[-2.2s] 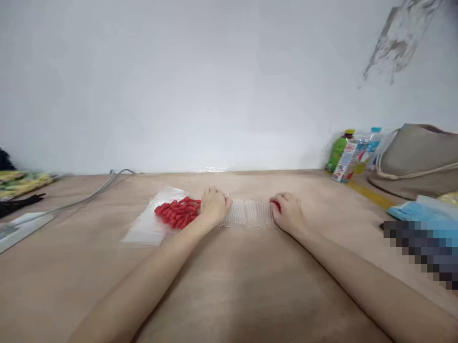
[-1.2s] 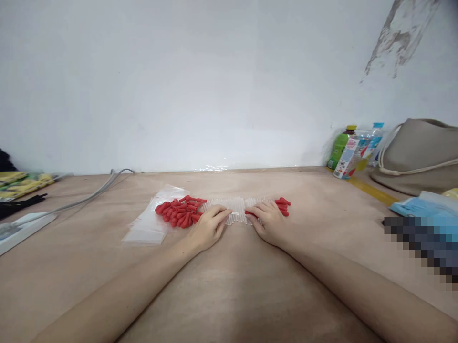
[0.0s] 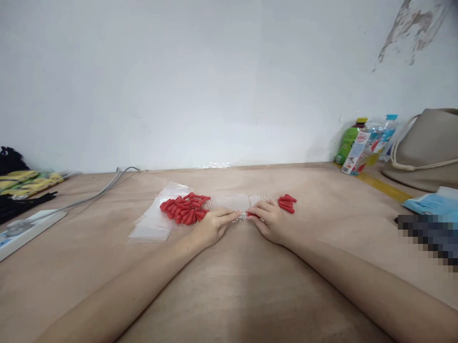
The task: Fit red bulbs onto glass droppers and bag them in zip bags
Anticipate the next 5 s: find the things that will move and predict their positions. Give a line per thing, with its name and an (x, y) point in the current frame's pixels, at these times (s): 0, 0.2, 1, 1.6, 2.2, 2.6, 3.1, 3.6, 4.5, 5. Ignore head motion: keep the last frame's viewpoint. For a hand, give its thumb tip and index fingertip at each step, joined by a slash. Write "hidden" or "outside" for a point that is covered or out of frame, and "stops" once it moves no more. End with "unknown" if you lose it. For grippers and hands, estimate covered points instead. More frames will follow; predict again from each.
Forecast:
red rubber bulb: (250, 215) (250, 215) (250, 220) (254, 218) (254, 220) (255, 218) (256, 218) (252, 218) (254, 221) (266, 199)
clear glass dropper tube: (237, 215) (237, 215) (238, 220) (241, 220) (241, 221) (242, 220) (241, 220) (241, 219) (241, 222) (245, 204)
left hand: (229, 218)/(243, 214) (229, 219)/(245, 214) (232, 223)/(248, 219) (235, 226)/(241, 220) (238, 225)/(243, 221) (237, 223)/(241, 220) (235, 222)/(239, 220) (236, 224)/(240, 222) (238, 224)/(241, 223) (238, 221)/(238, 203)
right hand: (250, 215)/(246, 215) (250, 216)/(246, 216) (250, 223)/(243, 220) (253, 221)/(249, 221) (250, 223)/(247, 223) (252, 222)/(249, 222) (251, 223)/(247, 221) (252, 218)/(245, 222) (248, 225)/(248, 224) (256, 203)/(255, 194)

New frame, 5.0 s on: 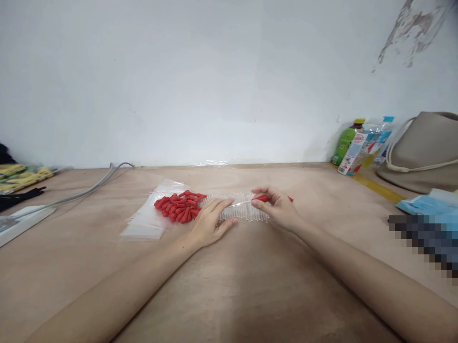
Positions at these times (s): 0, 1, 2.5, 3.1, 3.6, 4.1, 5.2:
red rubber bulb: (263, 198) (289, 191) hidden (290, 195) stops
clear glass dropper tube: (242, 203) (297, 207) hidden (298, 211) stops
red rubber bulb: hidden hidden (281, 188) (251, 208) (253, 208) (255, 205) (253, 221)
clear glass dropper tube: hidden hidden hidden hidden hidden (233, 201) (240, 221)
left hand: (234, 220)/(235, 201) (232, 217)/(234, 210) (227, 210)/(227, 207) (237, 201)/(229, 201) (234, 198)/(225, 201) (234, 192)/(233, 193) (228, 223)/(241, 223)
right hand: (253, 201)/(252, 192) (286, 190)/(287, 186) (282, 185)/(279, 177) (255, 212)/(255, 215) (254, 212)/(248, 209) (256, 209)/(249, 207) (253, 223)/(247, 222)

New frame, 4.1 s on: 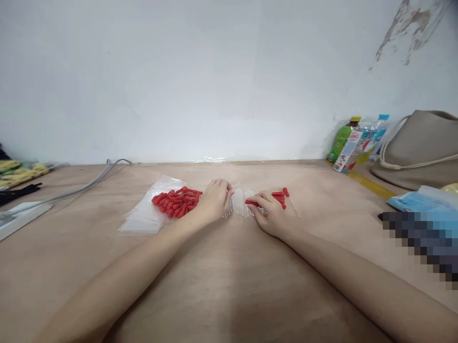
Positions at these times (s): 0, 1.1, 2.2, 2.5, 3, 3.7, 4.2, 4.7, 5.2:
red rubber bulb: (251, 202) (249, 217) (252, 219) (250, 224) (248, 222) (293, 171) (290, 186) (288, 189) (286, 192)
clear glass dropper tube: (230, 198) (236, 217) (235, 218) (235, 222) (234, 221) (296, 190) (296, 203) (296, 205) (295, 207)
red rubber bulb: hidden hidden hidden hidden hidden hidden hidden (279, 192) (248, 208)
left hand: (230, 189)/(230, 190) (224, 219)/(237, 219) (229, 222)/(234, 217) (230, 225)/(234, 221) (231, 225)/(235, 221) (228, 214)/(230, 201) (228, 214)/(229, 202) (228, 214)/(228, 207) (228, 197)/(224, 198)
right hand: (252, 205)/(246, 203) (249, 219)/(243, 218) (250, 220)/(247, 219) (246, 226)/(246, 227) (243, 224)/(244, 225) (288, 172)/(289, 171) (284, 187)/(287, 185) (277, 190)/(278, 193) (247, 211)/(243, 205)

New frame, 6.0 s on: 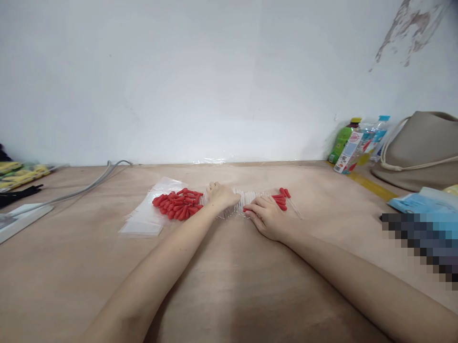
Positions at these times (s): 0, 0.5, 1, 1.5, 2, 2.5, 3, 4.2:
red rubber bulb: (248, 209) (253, 206) (250, 211) (251, 215) (249, 219) (253, 215) (251, 219) (288, 188)
clear glass dropper tube: (223, 198) (231, 207) (236, 211) (237, 215) (237, 218) (235, 216) (235, 220) (295, 207)
left hand: (236, 196)/(227, 195) (226, 212)/(228, 211) (221, 214)/(231, 208) (218, 217)/(236, 213) (224, 221)/(235, 218) (228, 218)/(231, 214) (229, 222)/(234, 219) (231, 218)/(233, 214)
right hand: (248, 212)/(245, 212) (253, 208)/(249, 208) (251, 214)/(244, 211) (250, 217)/(245, 216) (249, 221)/(244, 222) (250, 217)/(248, 216) (249, 223)/(248, 223) (282, 186)/(285, 184)

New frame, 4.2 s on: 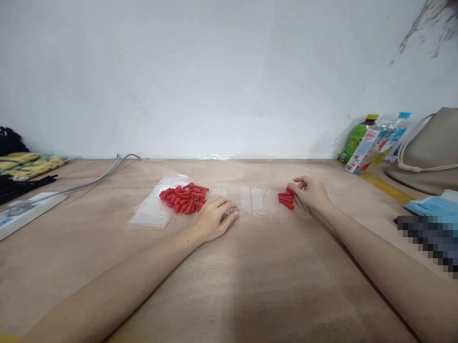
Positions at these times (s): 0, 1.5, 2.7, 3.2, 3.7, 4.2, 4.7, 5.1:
red rubber bulb: hidden (256, 207) (254, 208) (257, 207) (256, 210) (256, 215) stops
clear glass dropper tube: hidden hidden (236, 195) (241, 208) (242, 211) (243, 215) stops
left hand: (237, 213)/(239, 209) (250, 192)/(241, 192) (245, 192)/(238, 192) (234, 209)/(238, 210) (236, 213)/(242, 211) (233, 217)/(243, 215) stops
right hand: (289, 183)/(293, 182) (259, 210)/(254, 206) (257, 211)/(252, 210) (260, 210)/(255, 210) (257, 214)/(252, 212) (256, 216)/(252, 218) (255, 220)/(252, 220) (254, 221)/(253, 222)

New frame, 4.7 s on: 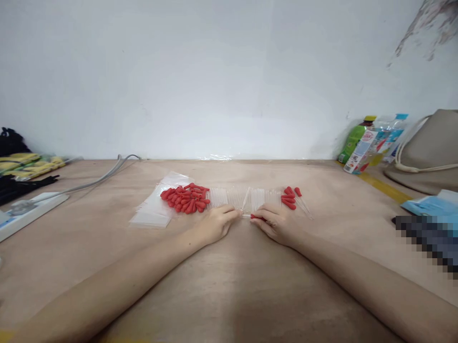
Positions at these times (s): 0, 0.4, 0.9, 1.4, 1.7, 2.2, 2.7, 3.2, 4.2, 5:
red rubber bulb: (255, 216) (256, 218) (260, 212) (259, 218) (258, 216) (273, 180) (299, 181) hidden hidden hidden
clear glass dropper tube: (243, 216) (242, 217) (243, 214) (243, 217) (243, 216) (254, 197) (306, 199) hidden hidden hidden
red rubber bulb: hidden hidden hidden hidden hidden hidden hidden hidden (292, 188) (275, 181)
left hand: (235, 217)/(244, 216) (236, 217)/(245, 216) (239, 217)/(241, 213) (238, 219)/(241, 218) (239, 219)/(241, 218) (242, 219)/(244, 204) (240, 217)/(243, 209) (236, 209)/(237, 207) (242, 198)/(241, 200) (231, 208)/(236, 207)
right hand: (255, 219)/(252, 219) (254, 221)/(253, 221) (258, 215)/(256, 216) (254, 220)/(254, 220) (251, 219)/(252, 219) (268, 183)/(268, 177) (294, 185)/(294, 183) (280, 190)/(282, 194) (286, 190)/(291, 193) (277, 184)/(274, 183)

